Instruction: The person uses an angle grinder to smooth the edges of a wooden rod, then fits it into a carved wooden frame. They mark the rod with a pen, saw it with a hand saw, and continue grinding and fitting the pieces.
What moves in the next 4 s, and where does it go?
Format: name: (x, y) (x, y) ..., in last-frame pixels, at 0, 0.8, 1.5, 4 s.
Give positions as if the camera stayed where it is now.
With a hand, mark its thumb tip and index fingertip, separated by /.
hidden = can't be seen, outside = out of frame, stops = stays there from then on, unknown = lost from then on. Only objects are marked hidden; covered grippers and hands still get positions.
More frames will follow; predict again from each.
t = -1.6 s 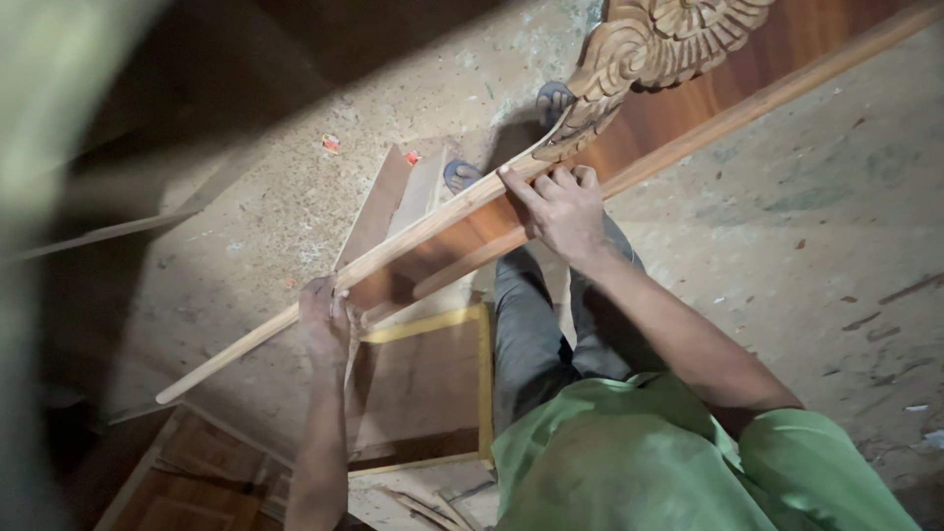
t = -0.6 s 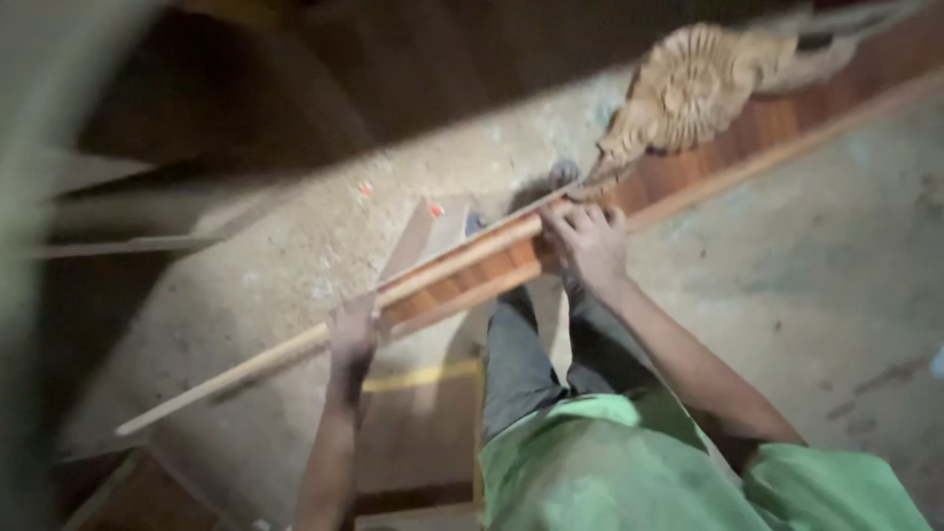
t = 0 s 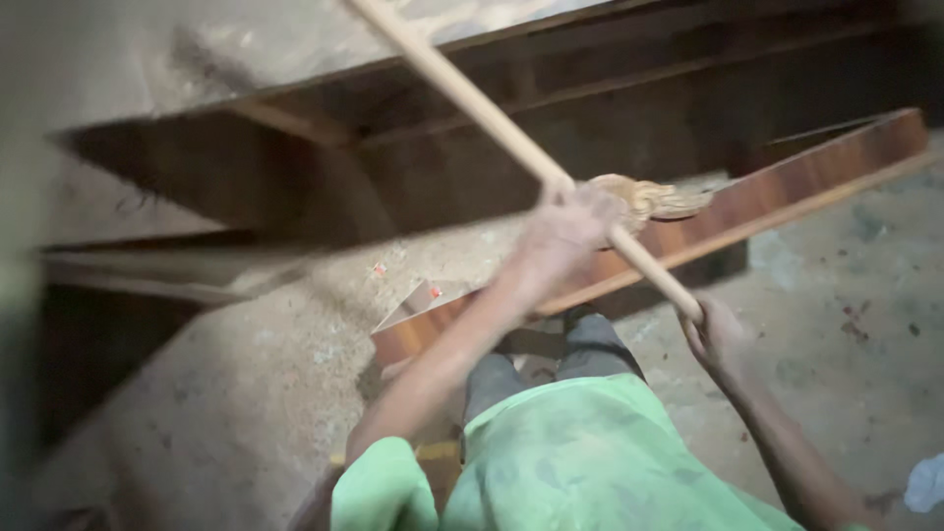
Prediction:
long light wooden rod: (516, 143) hidden hidden outside
left hand: (601, 235)/(610, 214) (688, 397)/(672, 373) (898, 357)/(883, 338) (931, 38)/(919, 53)
right hand: (685, 312)/(694, 292) (695, 61)/(693, 24) outside outside

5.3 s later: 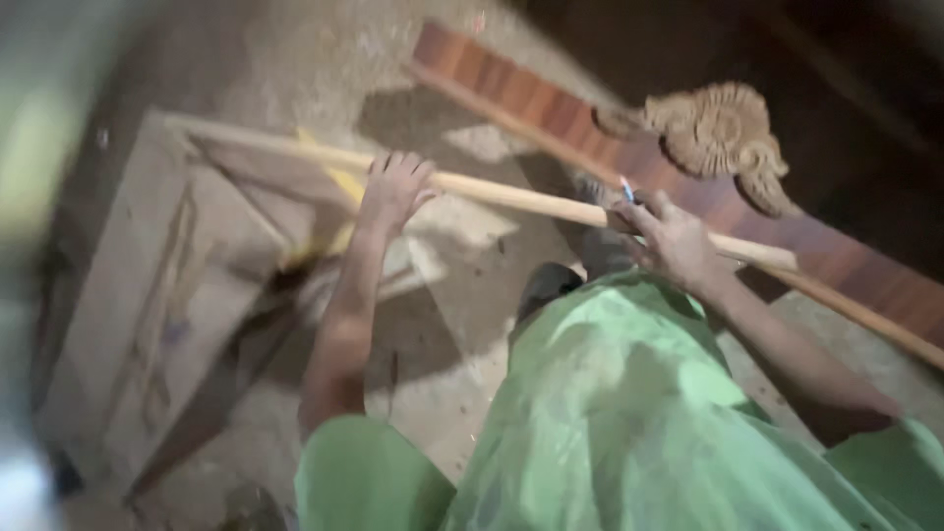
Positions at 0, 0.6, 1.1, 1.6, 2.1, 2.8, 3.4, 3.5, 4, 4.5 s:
long light wooden rod: (457, 184) (383, 15) (402, 14) (438, 19) (449, 19) (435, 17) (412, 29) (410, 32) (395, 21) outside
short blue pencil: (628, 193) (522, 59) (521, 66) (539, 73) (552, 83) (557, 76) (562, 89) (561, 83) (556, 72) (496, 117)
left hand: (432, 194)/(428, 167) (367, 33)/(370, 6) (416, 41)/(429, 27) (418, 27)/(420, 13) (428, 31)/(436, 26) (415, 50)/(422, 25) (411, 43)/(396, 37) (425, 52)/(412, 53) (427, 40)/(424, 50) outside
right hand: (624, 241)/(620, 208) (511, 83)/(511, 58) (519, 90)/(520, 65) (530, 100)/(538, 70) (541, 114)/(550, 81) (544, 102)/(547, 77) (553, 109)/(550, 96) (551, 103)/(549, 90) (544, 93)/(544, 75) (488, 131)/(484, 124)

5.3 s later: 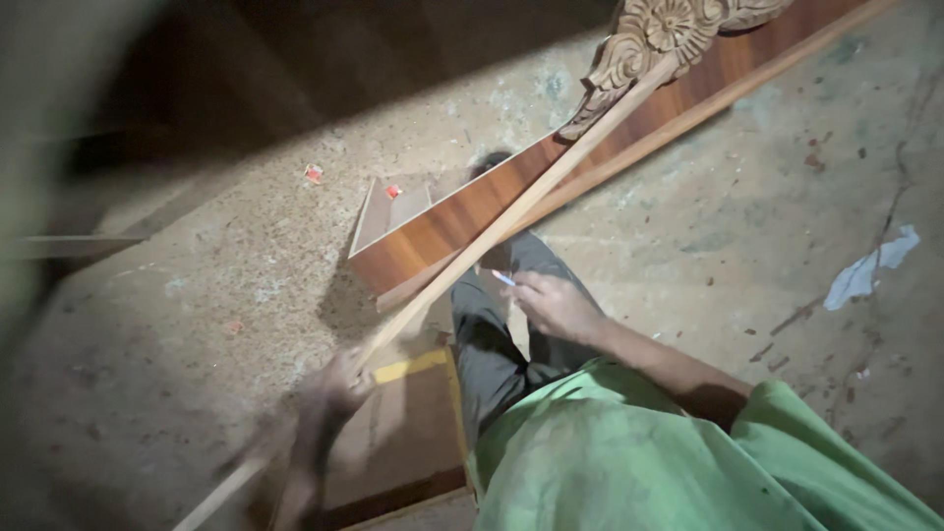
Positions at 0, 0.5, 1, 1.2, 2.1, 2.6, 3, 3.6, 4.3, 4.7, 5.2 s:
long light wooden rod: (406, 317) (369, 278) (439, 272) (563, 274) outside outside outside outside outside outside outside
short blue pencil: (504, 279) (517, 274) (541, 267) (629, 224) outside outside outside outside outside outside outside
left hand: (365, 373)/(353, 350) (303, 345)/(288, 320) (342, 357)/(343, 356) (441, 347)/(436, 331) outside outside outside outside outside outside outside
right hand: (519, 307)/(508, 292) (533, 308)/(520, 286) (531, 287)/(532, 258) (630, 256)/(618, 238) outside outside outside outside outside outside outside

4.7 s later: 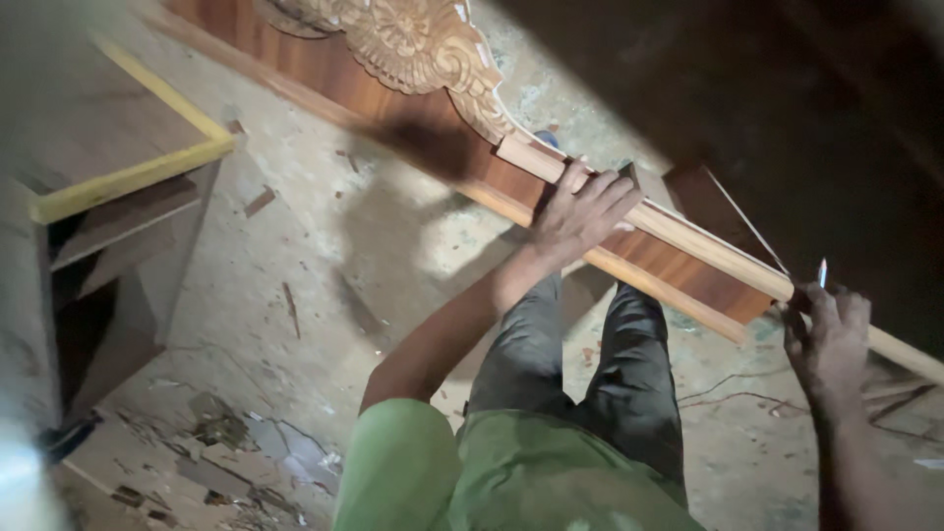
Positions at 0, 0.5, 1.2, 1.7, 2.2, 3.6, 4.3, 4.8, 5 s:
long light wooden rod: (774, 286) (764, 277) (761, 278) (749, 274) (755, 275) (764, 278) (762, 273) (737, 253) (731, 244)
short blue pencil: (822, 276) (834, 279) (829, 279) (830, 277) (833, 278) (821, 282) (821, 288) (665, 221) (555, 200)
right hand: (789, 307)/(807, 295) (791, 310)/(810, 296) (791, 304)/(808, 295) (796, 309)/(798, 291) (800, 307)/(806, 289) (784, 308)/(794, 288) (782, 307)/(795, 293) (666, 244)/(665, 222) (568, 212)/(570, 198)

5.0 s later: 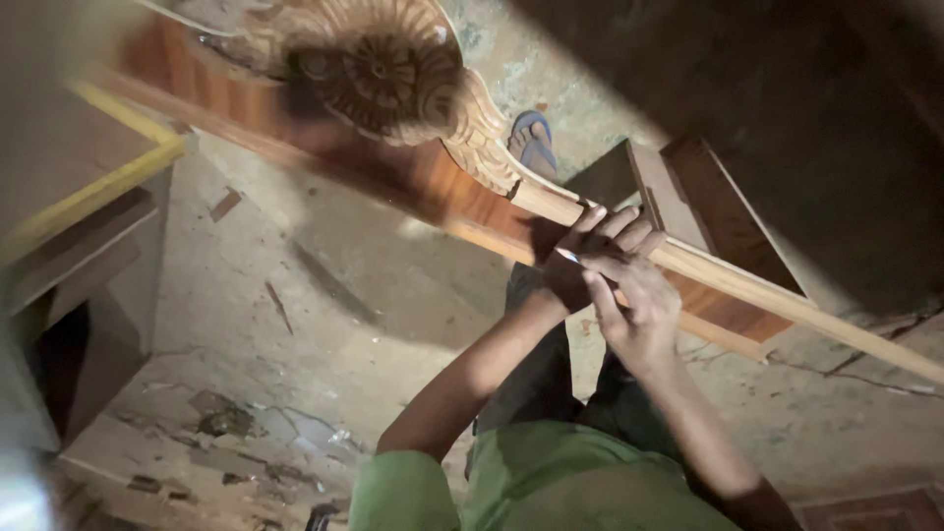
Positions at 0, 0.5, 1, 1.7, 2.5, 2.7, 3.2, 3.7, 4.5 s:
long light wooden rod: (767, 296) (760, 274) (754, 278) (745, 280) (746, 290) (769, 297) (881, 356) outside outside
short blue pencil: (575, 258) (582, 232) (581, 224) (577, 217) (576, 214) (595, 208) (933, 121) hidden hidden
left hand: (644, 259)/(659, 224) (647, 272)/(659, 238) (619, 257)/(638, 256) (624, 265)/(626, 238) (623, 259)/(626, 237) (626, 252)/(623, 220) (641, 251)/(661, 218) (675, 447)/(700, 447) outside
right hand: (593, 275)/(594, 263) (587, 238)/(588, 224) (582, 225)/(582, 215) (577, 217)/(575, 206) (576, 219)/(574, 207) (596, 217)/(592, 208) unknown

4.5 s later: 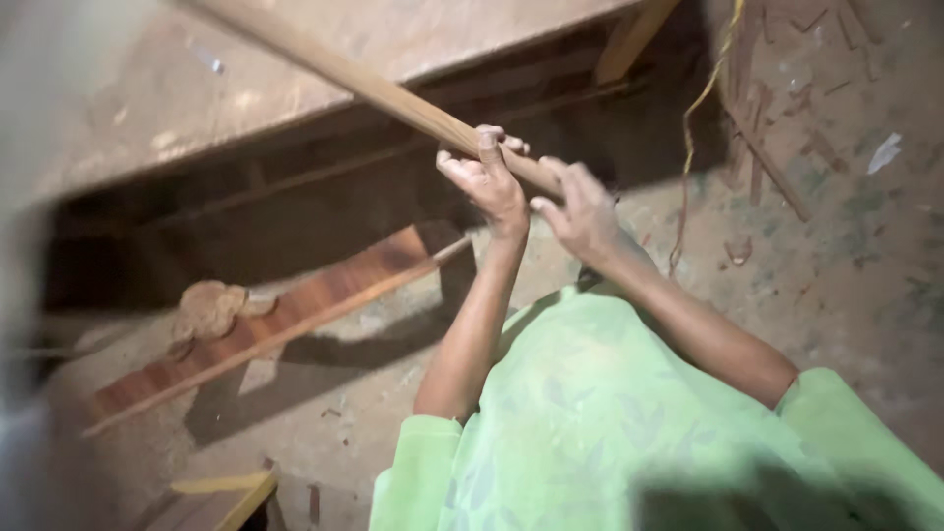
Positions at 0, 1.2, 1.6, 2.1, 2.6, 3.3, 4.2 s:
long light wooden rod: (420, 115) outside outside outside outside outside outside
left hand: (487, 137)/(461, 134) outside outside outside outside outside outside
right hand: (540, 205)/(550, 166) outside outside outside outside outside outside

